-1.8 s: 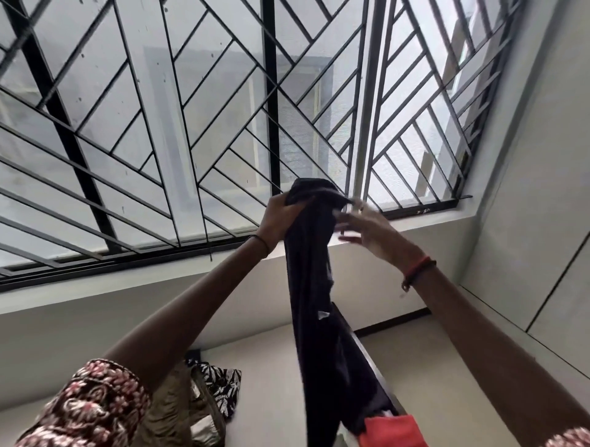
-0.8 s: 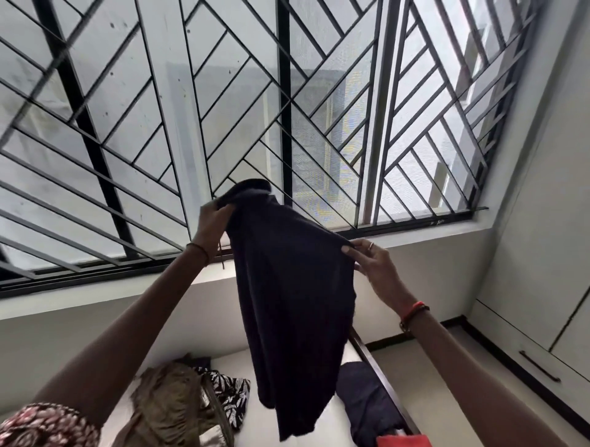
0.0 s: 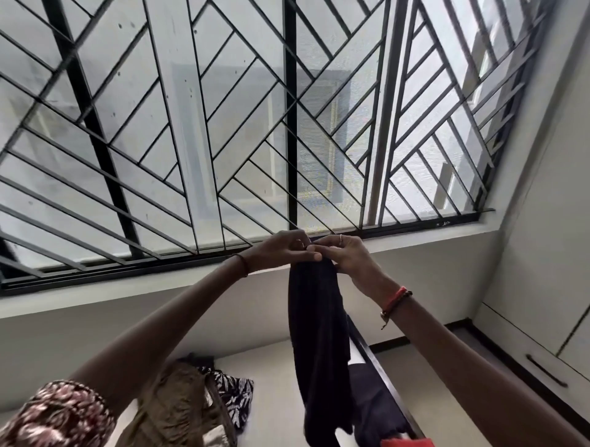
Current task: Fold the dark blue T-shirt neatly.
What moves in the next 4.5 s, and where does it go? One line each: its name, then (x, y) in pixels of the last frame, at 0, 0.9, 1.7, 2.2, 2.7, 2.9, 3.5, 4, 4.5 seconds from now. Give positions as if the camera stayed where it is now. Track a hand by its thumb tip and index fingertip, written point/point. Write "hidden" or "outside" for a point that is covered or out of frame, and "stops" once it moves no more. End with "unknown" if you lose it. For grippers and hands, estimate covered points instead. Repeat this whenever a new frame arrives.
dark blue T-shirt: (319, 336) (299, 322) (316, 332) (300, 337) (303, 340) (305, 339) (276, 318) (264, 286) (276, 276)
left hand: (318, 258)/(306, 256) (274, 240)/(269, 241) (271, 242)/(266, 252) (298, 255)/(297, 259) (294, 255)/(297, 257) (296, 246)/(291, 233) (305, 209)/(306, 211) (290, 180)/(293, 180) (288, 153)/(287, 156)
right hand: (310, 248)/(309, 247) (347, 286)/(357, 280) (347, 251)/(352, 247) (305, 254)/(311, 256) (299, 245)/(298, 244) (302, 241)/(301, 238) (307, 251)/(306, 244) (309, 250)/(313, 247) (310, 260)/(311, 223)

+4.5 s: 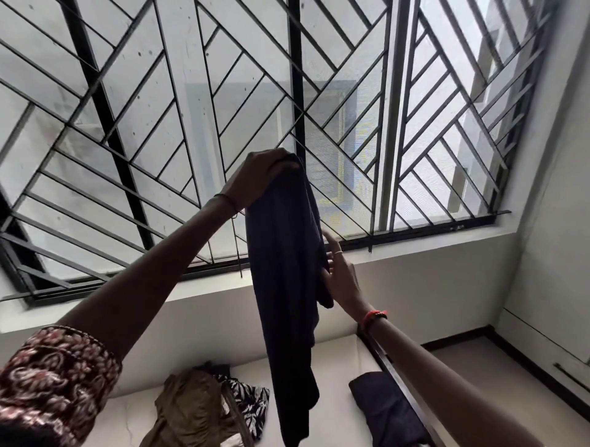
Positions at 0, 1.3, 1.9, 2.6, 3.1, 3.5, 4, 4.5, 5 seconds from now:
dark blue T-shirt: (288, 281) (272, 287) (255, 302) (285, 346) (292, 334) (303, 287) (288, 429) outside outside
left hand: (295, 164)/(295, 166) (254, 153)/(249, 161) (201, 227)/(211, 226) (220, 278)/(220, 284) (249, 262)/(255, 264) (249, 261)/(255, 259) outside outside outside
right hand: (320, 265)/(320, 229) (282, 304)/(282, 300) (339, 293)/(342, 295) (372, 308)/(372, 304) (357, 292)/(359, 290) (363, 286)/(364, 282) outside outside outside

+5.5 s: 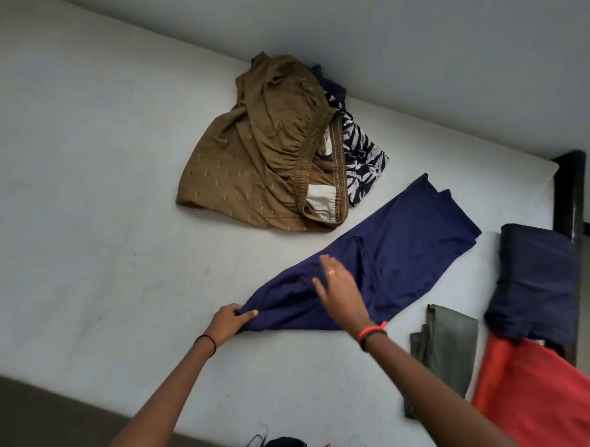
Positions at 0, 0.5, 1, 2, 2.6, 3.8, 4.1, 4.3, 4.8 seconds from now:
dark blue T-shirt: (369, 263) (367, 265) (378, 271) (382, 267) (357, 304) (369, 294) (355, 314) (350, 325) (366, 309)
left hand: (257, 312)/(246, 320) (261, 306)/(243, 315) (231, 278)/(235, 293) (307, 289)/(296, 279) (290, 331)/(274, 317) (310, 305)/(332, 290) (307, 325)/(318, 318) (312, 319)/(316, 317) (341, 255)/(337, 249)
right hand: (316, 277)/(325, 256) (266, 334)/(269, 302) (308, 304)/(310, 317) (330, 322)/(336, 298) (326, 367)/(311, 347) (358, 346)/(358, 319) (356, 376)/(349, 336) (382, 367)/(366, 354) (424, 300)/(421, 289)

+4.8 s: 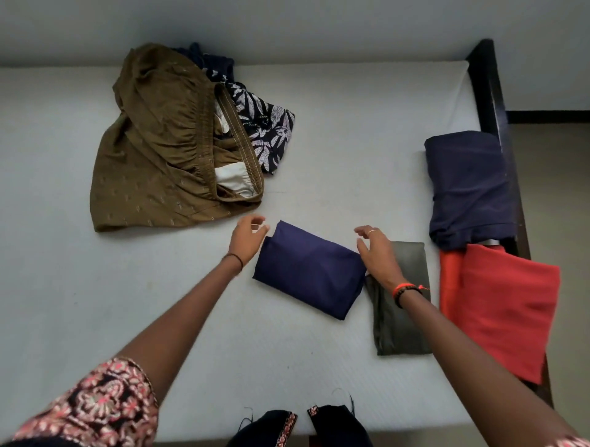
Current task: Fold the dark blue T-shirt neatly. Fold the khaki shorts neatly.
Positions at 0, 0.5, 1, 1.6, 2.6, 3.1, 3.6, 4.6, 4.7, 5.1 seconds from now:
dark blue T-shirt: (310, 269) (308, 269) (317, 265) (397, 322) (415, 300) (417, 288) (417, 288) (417, 288) (417, 288) hidden
khaki shorts: (173, 146) (173, 146) (173, 146) (173, 146) (173, 146) (173, 146) (173, 146) (184, 192) (208, 208) (285, 66)
left hand: (266, 226)/(263, 221) (293, 271)/(273, 272) (307, 255)/(311, 248) (377, 289)/(383, 283) (397, 333)/(382, 320) (345, 323)/(347, 323) (246, 211)/(243, 185) (186, 224)/(197, 201) (158, 200)/(176, 168) unknown
right hand: (360, 241)/(356, 232) (323, 257)/(336, 248) (327, 263)/(336, 254) (409, 330)/(382, 313) (421, 332)/(424, 329) (438, 336)/(443, 315) (295, 216)/(286, 194) (235, 218)/(225, 171) (246, 204)/(235, 150) unknown

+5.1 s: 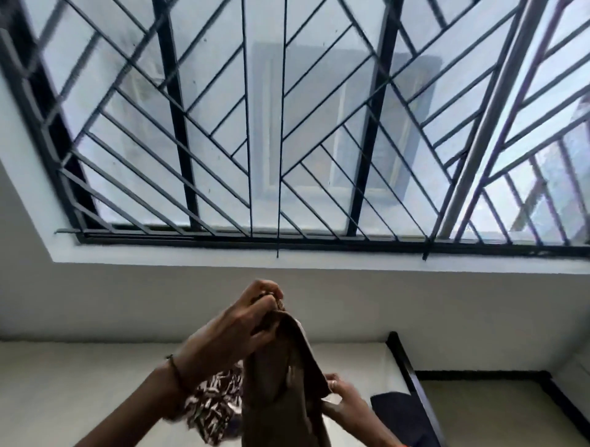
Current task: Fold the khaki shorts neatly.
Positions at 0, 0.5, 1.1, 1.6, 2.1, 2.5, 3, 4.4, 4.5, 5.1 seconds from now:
khaki shorts: (284, 387) (347, 350) (366, 315) (357, 306) (360, 314) (352, 330) (363, 325) (370, 314) (371, 319) (377, 319)
left hand: (279, 322)/(281, 315) (310, 224)/(310, 218) (322, 215)/(328, 191) (307, 213)/(306, 202) (318, 220)/(318, 206) (327, 225)/(337, 215) (312, 226)/(335, 218) (299, 213)/(301, 219) (314, 229)/(309, 227) (326, 223)/(326, 212)
right hand: (304, 412)/(305, 395) (428, 333)/(444, 341) (486, 255)/(483, 242) (490, 236)/(486, 225) (506, 261)/(498, 256) (479, 293)/(480, 284) (474, 276)/(471, 263) (488, 267)/(514, 258) (489, 267)/(515, 258) (521, 263)/(512, 243)

